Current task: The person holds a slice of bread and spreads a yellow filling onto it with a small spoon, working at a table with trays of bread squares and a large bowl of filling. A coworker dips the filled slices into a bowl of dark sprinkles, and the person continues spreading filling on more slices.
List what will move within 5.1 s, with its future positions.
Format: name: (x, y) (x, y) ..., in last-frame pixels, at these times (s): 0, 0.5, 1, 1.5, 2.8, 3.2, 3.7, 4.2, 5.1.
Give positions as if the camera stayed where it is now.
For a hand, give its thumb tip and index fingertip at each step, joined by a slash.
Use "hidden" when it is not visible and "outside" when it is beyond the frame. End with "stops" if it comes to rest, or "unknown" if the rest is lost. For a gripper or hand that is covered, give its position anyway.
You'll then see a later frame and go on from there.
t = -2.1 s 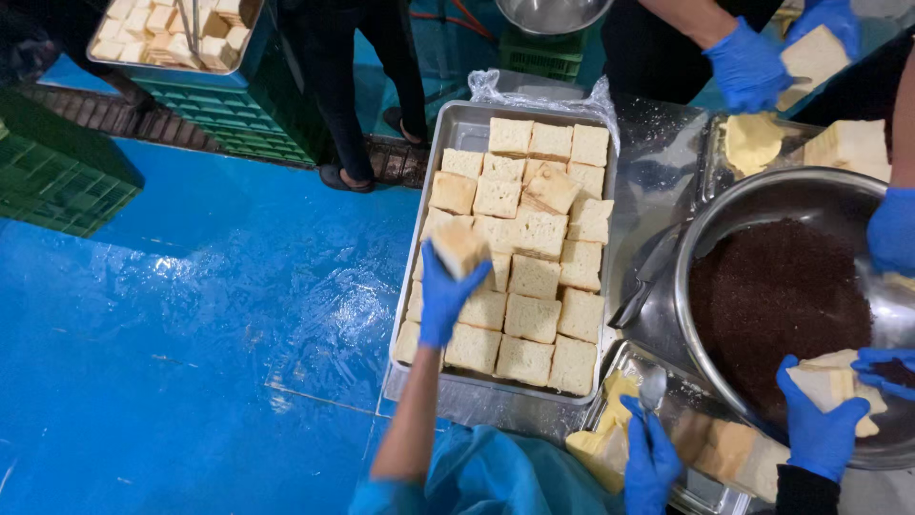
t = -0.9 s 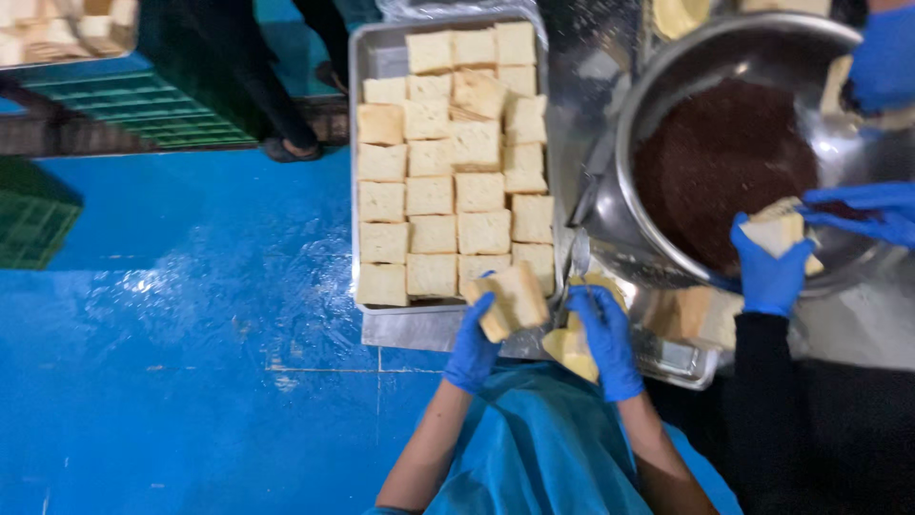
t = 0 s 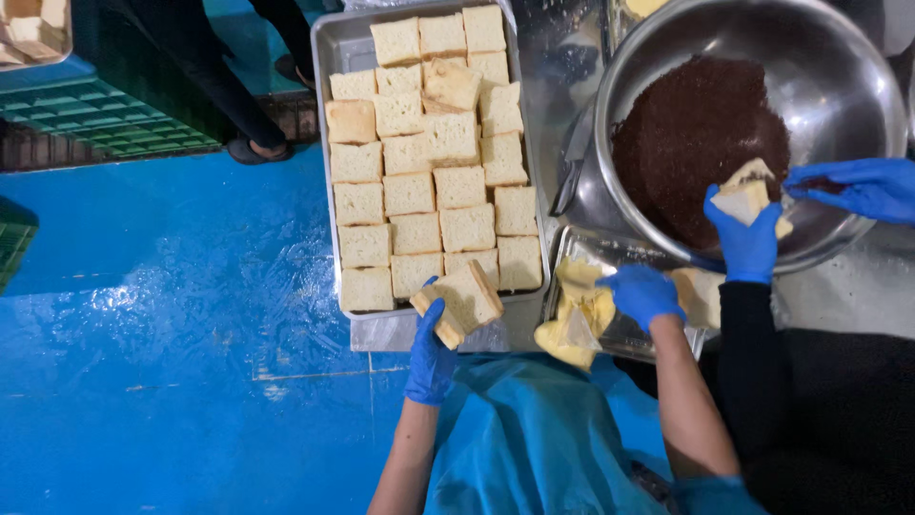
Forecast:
split white bread piece: (459, 303) (469, 280) (473, 259) (467, 265) (466, 281) (444, 278) (480, 261) (474, 235) (480, 261)
small metal spoon: (566, 292) (569, 306) (502, 257) (497, 285) (490, 281) (617, 282) hidden hidden (520, 274)
left hand: (438, 308)/(434, 282) (441, 282)/(444, 259) (463, 265)/(445, 234) (464, 269)/(439, 245) (464, 289)/(436, 267) (434, 291)/(414, 266) (474, 271)/(451, 244) (469, 241)/(444, 218) (469, 271)/(452, 240)
right hand: (613, 283)/(594, 279) (608, 313)/(588, 305) (555, 291)/(524, 266) (542, 296)/(513, 279) (545, 305)/(518, 287) (647, 293)/(634, 284) (638, 280)/(621, 266) (628, 268)/(608, 256) (576, 287)/(534, 272)

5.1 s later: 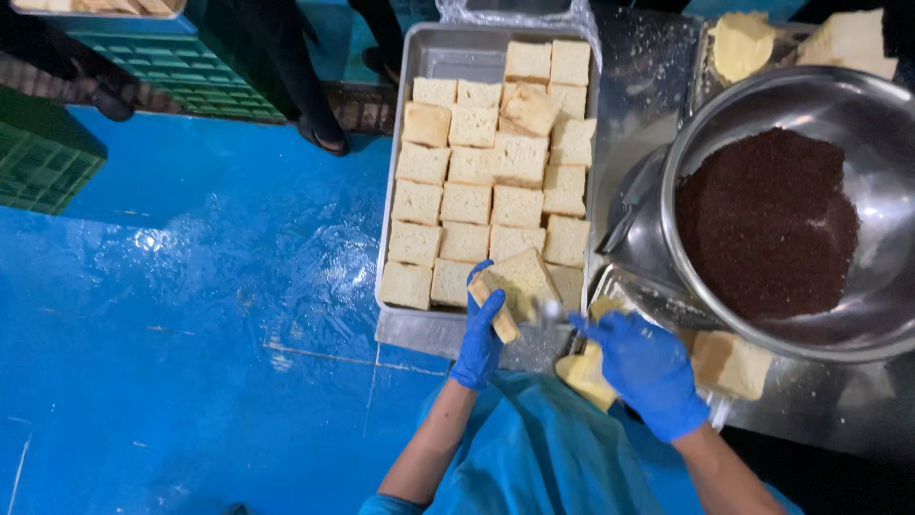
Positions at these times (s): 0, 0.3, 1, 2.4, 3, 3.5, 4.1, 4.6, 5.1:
split white bread piece: (515, 290) (516, 301) (533, 297) (537, 269) (525, 268) (537, 265) (528, 256) (518, 253) (507, 263)
small metal spoon: (553, 312) (553, 343) (639, 316) (627, 317) (558, 313) (535, 280) (550, 295) hidden hidden
left hand: (503, 297)/(491, 263) (497, 301)/(491, 270) (514, 296)/(499, 260) (499, 266)/(507, 243) (474, 271)/(496, 244) (485, 263)/(505, 239) (483, 257)/(497, 238) (472, 256)/(490, 235) (455, 263)/(480, 241)
right hand: (608, 338)/(568, 314) (609, 363)/(574, 339) (668, 338)/(646, 318) (668, 341)/(655, 328) (598, 335)/(573, 309) (583, 313)/(569, 292) (594, 298)/(577, 281) (620, 306)/(606, 292) (680, 320)/(673, 310)

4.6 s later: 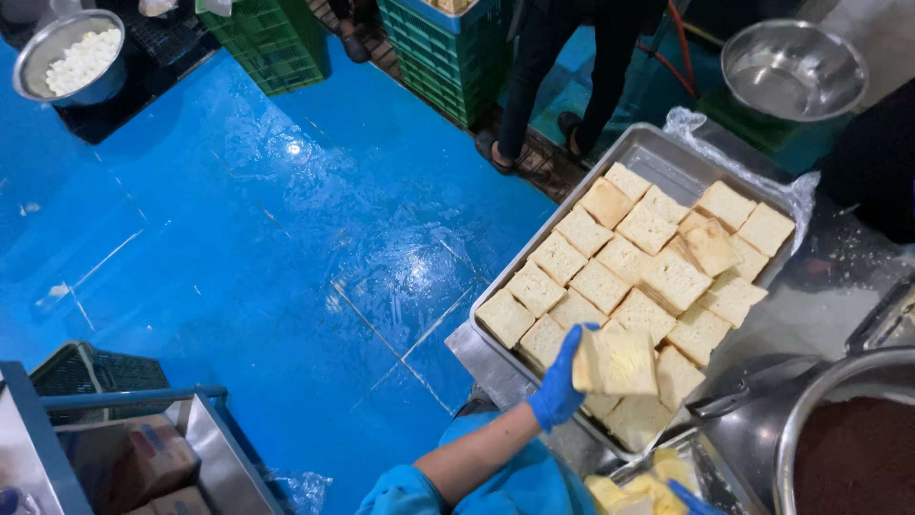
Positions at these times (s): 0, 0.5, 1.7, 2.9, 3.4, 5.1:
split white bread piece: (615, 362) (595, 364) (632, 381) (600, 384) (626, 417) outside
small metal spoon: hidden hidden (623, 418) (602, 444) outside outside
left hand: (575, 337)/(599, 330) (557, 333)/(587, 329) (598, 350)/(613, 341) (565, 346)/(606, 348) (603, 368)/(651, 385) (707, 316)/(693, 238)
right hand: (675, 474)/(668, 452) outside (656, 438)/(650, 412) (627, 479)/(619, 453) outside outside

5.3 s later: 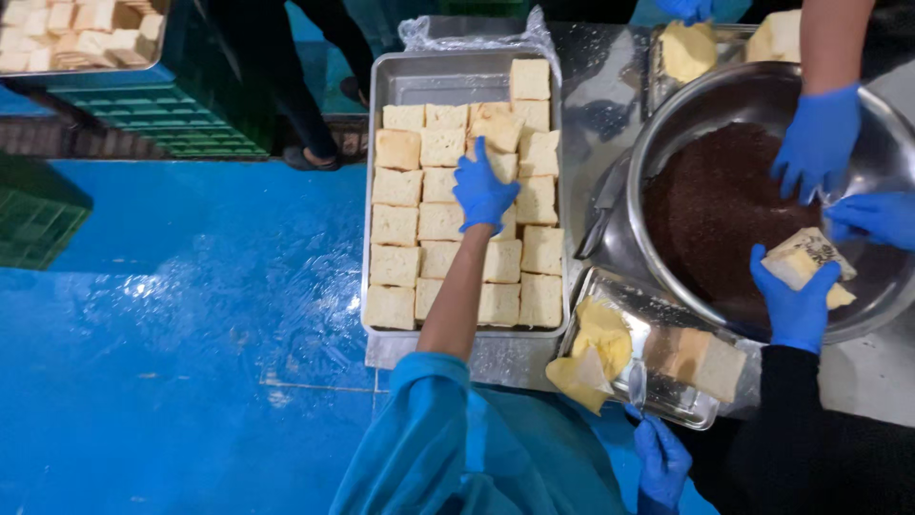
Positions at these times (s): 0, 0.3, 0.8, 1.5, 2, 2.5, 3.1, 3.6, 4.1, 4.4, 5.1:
split white bread piece: (499, 169) (482, 201) (529, 341) (515, 338) (483, 329) (487, 312) (511, 297) (527, 294) (502, 285) (499, 280) (516, 280)
small metal spoon: (638, 389) (626, 367) (552, 303) hidden hidden hidden (577, 310) (560, 284) (621, 303) (622, 301) (531, 301)
left hand: (524, 175)/(476, 122) (481, 202)/(469, 180) (539, 358)/(538, 330) (501, 338)/(503, 312) (462, 332)/(468, 303) (457, 315)/(469, 290) (489, 299)/(488, 274) (516, 300)/(503, 264) (467, 284)/(482, 260) (463, 278)/(471, 249) (465, 276)/(487, 252)
right hand: (692, 387)/(683, 364) (626, 396)/(622, 381) (550, 361)/(560, 320) (610, 351)/(604, 331) (637, 328)/(621, 321) (639, 320)/(621, 313) (627, 332)/(609, 313) (615, 327)/(581, 294) (648, 330)/(635, 319) (645, 334)/(622, 322) (571, 332)/(556, 310)

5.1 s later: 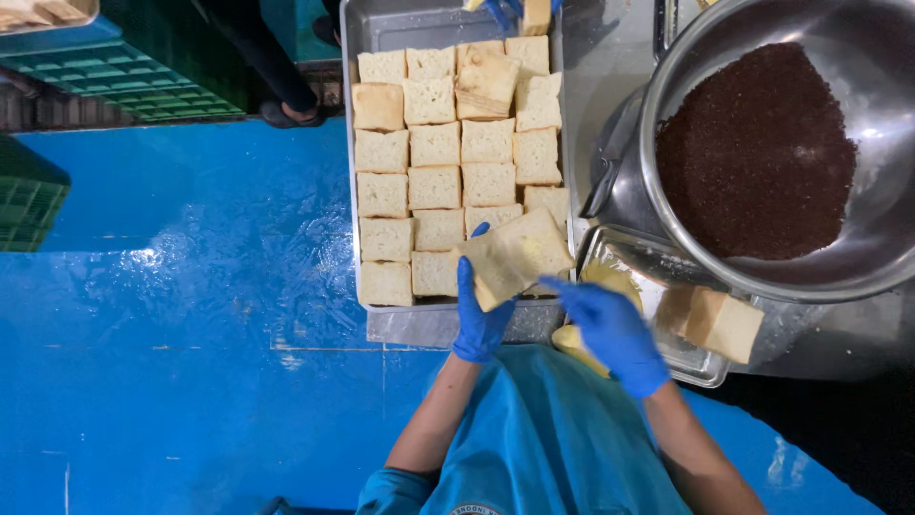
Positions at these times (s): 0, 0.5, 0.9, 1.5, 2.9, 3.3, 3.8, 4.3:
split white bread piece: (515, 257) (515, 266) (495, 264) (493, 264) (522, 279) (519, 274) stops
small metal spoon: (532, 282) (511, 307) (569, 332) (636, 276) (542, 320) (564, 289) (546, 274) (526, 317)
left hand: (459, 260)/(482, 230) (450, 262)/(489, 231) (433, 260)/(474, 234) (425, 260)/(477, 232) (453, 264)/(503, 239) (456, 267)/(496, 242) (454, 271)/(491, 242) (445, 269)/(489, 239)
right hand: (576, 314)/(559, 291) (557, 323)/(534, 296) (625, 349)/(596, 328) (660, 305)/(644, 293) (584, 342)/(553, 311) (588, 331)/(573, 301) (585, 326)/(571, 297) (564, 342)/(552, 318)

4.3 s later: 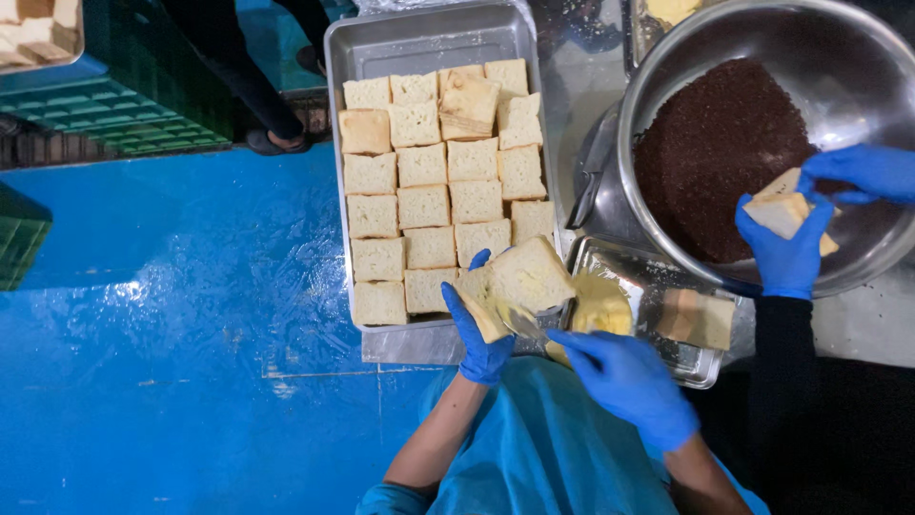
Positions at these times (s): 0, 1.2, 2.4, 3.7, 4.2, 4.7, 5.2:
split white bread piece: (512, 286) (554, 301) (742, 316) hidden hidden hidden hidden
split white bread piece: (379, 303) (379, 303) (379, 303) (548, 254) (554, 247) (574, 269) (563, 268)
small metal spoon: (526, 325) hidden (673, 335) (567, 227) (584, 221) (587, 216) (590, 212)
left hand: (443, 284)/(485, 251) (528, 289)/(540, 266) (467, 291)/(422, 260) (545, 249)/(537, 231) (569, 264)/(543, 204) (568, 278)/(588, 262) (593, 259)/(594, 225)
right hand: (566, 347)/(552, 325) (612, 319)/(600, 302) (756, 222)/(804, 216) (570, 277)/(584, 247) (567, 261)/(574, 236) (581, 257)/(565, 239) (567, 275)/(578, 236)

